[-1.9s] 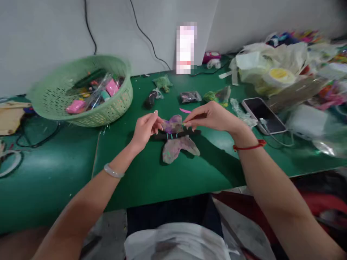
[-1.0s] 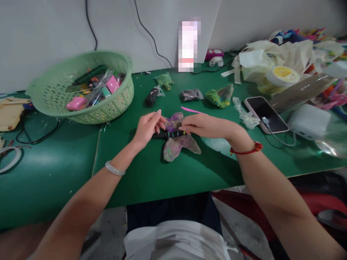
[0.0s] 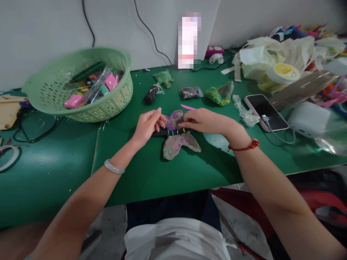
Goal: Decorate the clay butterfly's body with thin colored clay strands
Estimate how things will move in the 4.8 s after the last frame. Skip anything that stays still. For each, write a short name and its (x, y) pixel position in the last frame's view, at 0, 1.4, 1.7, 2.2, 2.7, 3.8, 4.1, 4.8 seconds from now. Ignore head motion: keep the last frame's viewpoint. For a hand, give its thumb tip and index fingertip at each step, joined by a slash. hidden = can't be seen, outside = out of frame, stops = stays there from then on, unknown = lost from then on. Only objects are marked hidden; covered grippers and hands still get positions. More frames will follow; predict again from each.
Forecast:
purple-gray clay butterfly: (177, 132) (177, 132) (177, 132) (177, 132) (176, 132) (189, 129) stops
bag of yellow-green clay: (220, 94) (220, 94) (220, 94) (220, 94) (220, 94) (220, 94) (220, 92) (217, 82)
thin yellow clay strand: (184, 130) (184, 131) (184, 131) (183, 130) (183, 130) (190, 121) stops
left hand: (166, 104)/(165, 122) (166, 105)/(165, 122) (167, 105)/(165, 122) (167, 105)/(165, 122) (157, 109)/(158, 112) (162, 111)/(162, 114) (161, 109)/(161, 113) (162, 101)/(163, 110)
right hand: (178, 126)/(191, 128) (180, 132)/(196, 123) (180, 129)/(196, 123) (180, 129)/(196, 122) (190, 134)/(193, 125) (214, 90)/(215, 93) (219, 85)/(225, 76) (218, 77)/(217, 76)

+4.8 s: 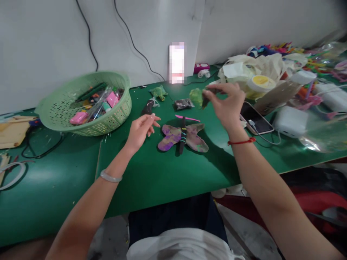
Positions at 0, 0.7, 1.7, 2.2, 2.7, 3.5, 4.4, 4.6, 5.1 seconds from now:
bag of yellow-green clay: (199, 97) (170, 122) (208, 103) stops
thin green clay strand: hidden hidden hidden hidden hidden hidden hidden (187, 109) (181, 118)
left hand: (157, 114)/(159, 121) (164, 112)/(157, 131) (154, 114)/(154, 123) (159, 119)/(153, 128) (161, 119)/(157, 133) (156, 120)/(152, 126) (185, 123)/(174, 126) (189, 115)/(183, 114) (186, 118)/(177, 125)
right hand: (204, 91)/(203, 90) (169, 113)/(169, 108) (213, 96)/(216, 96) (216, 87)/(218, 84) (175, 116)/(175, 109) (184, 103)/(186, 115) (191, 93)/(192, 110) (184, 100)/(190, 115) (179, 118)/(187, 123)

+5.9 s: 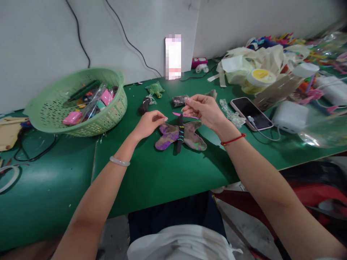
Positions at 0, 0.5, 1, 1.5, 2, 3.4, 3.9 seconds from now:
thin yellow clay strand: (182, 128) (181, 129) (176, 135) stops
thin green clay strand: (185, 103) (187, 98) (191, 163) (187, 162) (185, 161) (193, 150) (183, 120)
left hand: (167, 119)/(166, 121) (170, 125)/(167, 129) (164, 132)/(160, 136) (163, 134)/(162, 138) (164, 135)/(162, 139) (168, 126)/(166, 140) (185, 110)/(179, 132)
right hand: (183, 98)/(188, 105) (187, 94)/(192, 94) (196, 164)/(193, 163) (193, 161)/(189, 163) (189, 161)/(187, 162) (196, 154)/(192, 150) (182, 122)/(183, 123)

